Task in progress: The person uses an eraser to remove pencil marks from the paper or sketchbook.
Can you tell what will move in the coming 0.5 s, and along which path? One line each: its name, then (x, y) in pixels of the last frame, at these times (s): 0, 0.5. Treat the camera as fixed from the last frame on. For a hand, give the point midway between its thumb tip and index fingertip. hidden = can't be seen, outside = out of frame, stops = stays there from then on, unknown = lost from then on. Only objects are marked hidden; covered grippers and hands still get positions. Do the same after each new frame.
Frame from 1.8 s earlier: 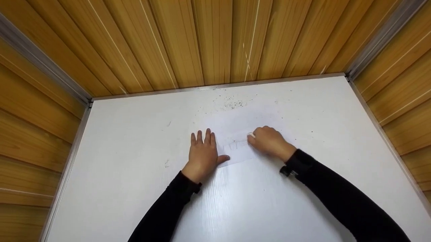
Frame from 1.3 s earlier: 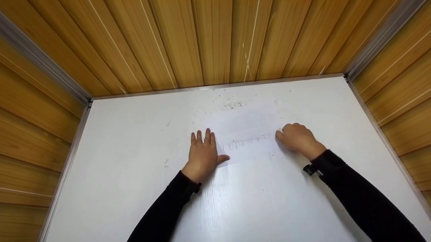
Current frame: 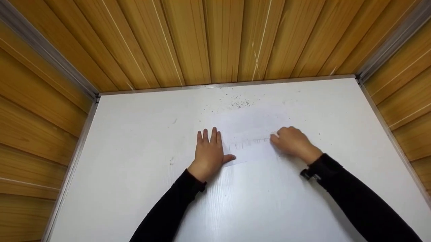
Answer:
small white eraser: (275, 134) (287, 133)
right hand: (277, 141) (290, 139)

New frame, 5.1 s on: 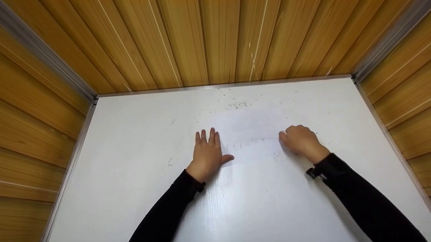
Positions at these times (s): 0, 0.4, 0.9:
small white eraser: (284, 132) (255, 137) (231, 142)
right hand: (288, 138) (259, 145) (237, 149)

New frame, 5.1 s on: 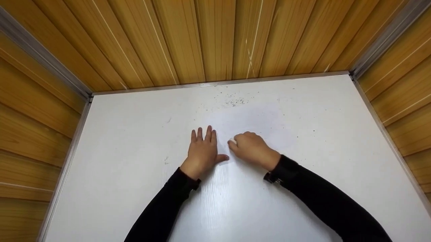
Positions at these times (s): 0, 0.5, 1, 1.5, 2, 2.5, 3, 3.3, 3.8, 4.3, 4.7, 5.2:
small white eraser: (232, 141) (227, 144) (276, 131) (243, 138) (228, 144) (282, 131) (255, 136) (227, 142) (248, 138) (280, 130) (252, 140) (229, 146)
right hand: (237, 148) (236, 151) (280, 137) (249, 146) (236, 152) (286, 136) (260, 145) (234, 151) (256, 146) (285, 139) (257, 148) (238, 154)

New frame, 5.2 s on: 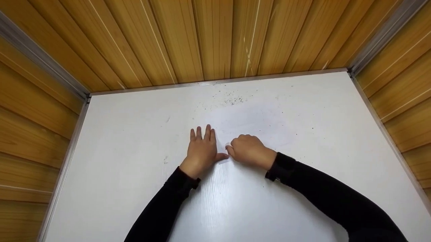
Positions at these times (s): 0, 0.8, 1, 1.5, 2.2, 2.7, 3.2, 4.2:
small white eraser: (228, 145) (280, 127) (265, 130) (224, 140) (282, 124) (258, 126) (225, 137) (256, 133)
right hand: (238, 153) (286, 136) (270, 138) (231, 148) (287, 131) (263, 135) (234, 145) (261, 141)

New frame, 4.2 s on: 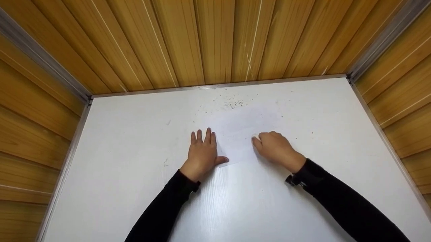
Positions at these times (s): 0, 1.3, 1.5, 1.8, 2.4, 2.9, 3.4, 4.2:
small white eraser: (256, 137) (274, 131) (256, 138) (224, 149) (277, 137) (269, 133) (224, 137) (278, 123)
right hand: (261, 145) (278, 139) (260, 146) (233, 156) (281, 143) (273, 139) (231, 144) (283, 131)

